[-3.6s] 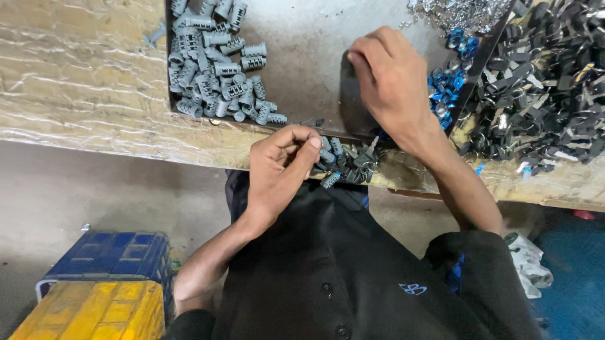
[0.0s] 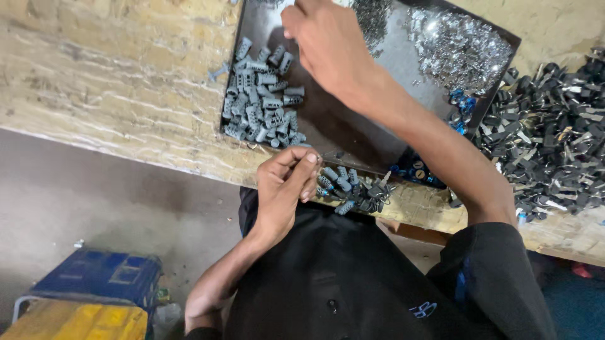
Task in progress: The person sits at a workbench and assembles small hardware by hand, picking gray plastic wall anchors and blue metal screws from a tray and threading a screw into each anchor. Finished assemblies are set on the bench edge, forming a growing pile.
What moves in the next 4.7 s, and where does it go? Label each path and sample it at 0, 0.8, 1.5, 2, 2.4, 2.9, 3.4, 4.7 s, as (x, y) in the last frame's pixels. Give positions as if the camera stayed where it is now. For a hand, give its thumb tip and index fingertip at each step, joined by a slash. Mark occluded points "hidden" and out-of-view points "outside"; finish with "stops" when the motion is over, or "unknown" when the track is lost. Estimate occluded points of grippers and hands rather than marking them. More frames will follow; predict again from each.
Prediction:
gray slotted plastic cylinder: hidden hidden hidden (370, 118) (351, 86) (365, 132) (379, 175) (366, 175)
left hand: (310, 157)/(317, 162) (350, 158)/(358, 160) (357, 165)/(362, 164) (323, 155)/(331, 156) (299, 147)/(307, 153) (330, 156)/(338, 162) (370, 163)/(376, 174) (354, 169)/(354, 176)
right hand: (292, 31)/(283, 20) (361, 165)/(371, 164) (367, 169)/(377, 159) (331, 111)/(328, 103) (351, 106)/(328, 78) (400, 125)/(393, 104) (379, 176)/(386, 165) (361, 186)/(370, 168)

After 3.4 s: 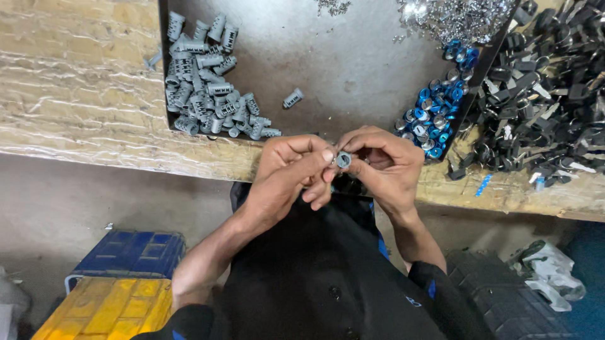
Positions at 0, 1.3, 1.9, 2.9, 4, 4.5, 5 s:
gray slotted plastic cylinder: (343, 161) (327, 163) (328, 166) (308, 163) (306, 167) (332, 211) hidden
blue metal cap: hidden hidden hidden hidden (371, 72) (341, 206) (355, 227)
left hand: (323, 153)/(333, 164) (313, 156)/(316, 164) (316, 160)/(313, 165) (304, 162)/(306, 152) (306, 163)/(308, 155) (335, 209)/(334, 205) (352, 229)/(358, 228)
right hand: (344, 160)/(351, 147) (324, 174)/(330, 154) (323, 172)/(333, 155) (412, 105)/(420, 97) (375, 80)/(376, 64) (341, 207)/(346, 202) (345, 230)/(354, 228)

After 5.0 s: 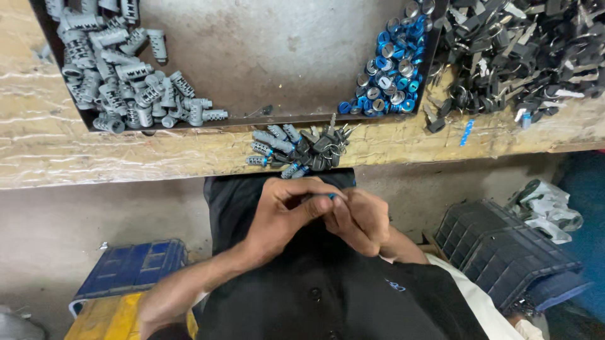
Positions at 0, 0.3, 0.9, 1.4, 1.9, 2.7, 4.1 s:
blue metal cap: (331, 196) (272, 155) (316, 160) (301, 158) (289, 159) (299, 154) hidden
black-headed key: hidden hidden (339, 142) (372, 158) (313, 161) (310, 153) hidden
left hand: (328, 199)/(334, 196) (278, 158)/(278, 147) (315, 161)/(320, 151) (301, 158)/(307, 149) (291, 160)/(293, 149) (300, 166)/(295, 143) (225, 118)/(229, 119)
right hand: (322, 202)/(330, 197) (361, 160)/(360, 153) (334, 146)/(343, 129) (375, 157)/(369, 150) (325, 160)/(326, 147) (314, 153)/(317, 145) (356, 127)/(353, 114)

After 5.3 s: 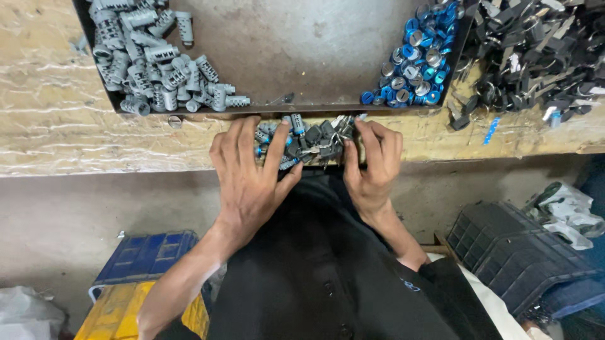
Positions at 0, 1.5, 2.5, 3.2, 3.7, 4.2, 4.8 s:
left hand: (300, 165)/(285, 123) (280, 150)/(288, 153) (258, 136)/(265, 136) (279, 133)/(274, 133) (255, 148)/(256, 152) (233, 135)/(240, 138) (277, 129)/(287, 127)
right hand: (351, 141)/(360, 119) (299, 84)/(291, 71) (287, 128)/(290, 122) (294, 127)/(296, 123) unknown

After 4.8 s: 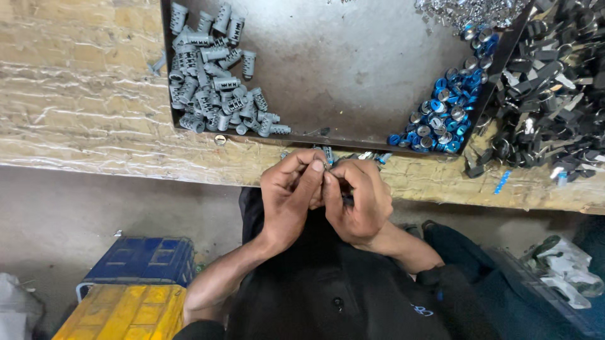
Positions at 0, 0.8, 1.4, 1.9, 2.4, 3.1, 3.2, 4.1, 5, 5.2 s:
gray slotted plastic cylinder: hidden hidden (290, 63) (324, 171) (327, 171) (313, 176) (308, 171) (314, 174) hidden hidden
blue metal cap: hidden hidden hidden hidden hidden hidden (413, 136) (377, 89) (347, 214) (322, 195)
left hand: (317, 165)/(326, 164) (290, 162)/(297, 164) (273, 166)/(279, 173) (307, 169)/(312, 178) (317, 170)/(310, 171) (308, 175)/(310, 167) (303, 170)/(305, 163) (314, 175)/(312, 168) (355, 213)/(362, 207) (326, 197)/(326, 189)
right hand: (329, 172)/(337, 172) (313, 150)/(301, 145) (293, 72)/(293, 54) (330, 175)/(331, 158) (333, 180)/(336, 163) (404, 147)/(413, 133) (409, 142)/(416, 128) (385, 98)/(383, 87) (340, 224)/(348, 218) (358, 196)/(362, 188)

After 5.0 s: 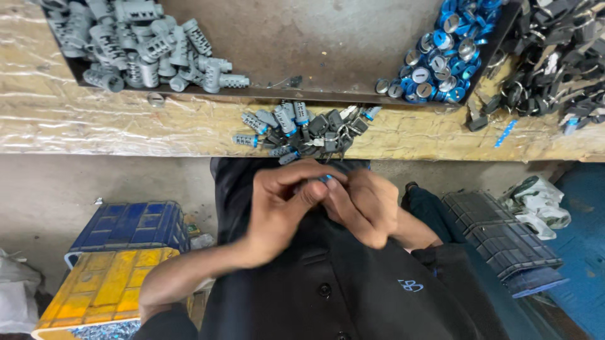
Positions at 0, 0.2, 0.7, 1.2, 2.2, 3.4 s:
blue metal cap: (326, 178) (294, 157) (306, 146) (298, 144) hidden hidden
black-headed key: hidden hidden (349, 138) (325, 144) (304, 121) hidden
left hand: (335, 177)/(343, 170) (299, 159)/(299, 150) (308, 148)/(309, 137) (300, 147)/(305, 134) (293, 136)/(287, 111) (243, 117)/(248, 116)
right hand: (319, 188)/(327, 183) (338, 157)/(342, 148) (345, 148)/(357, 132) (338, 143)/(338, 130) outside outside

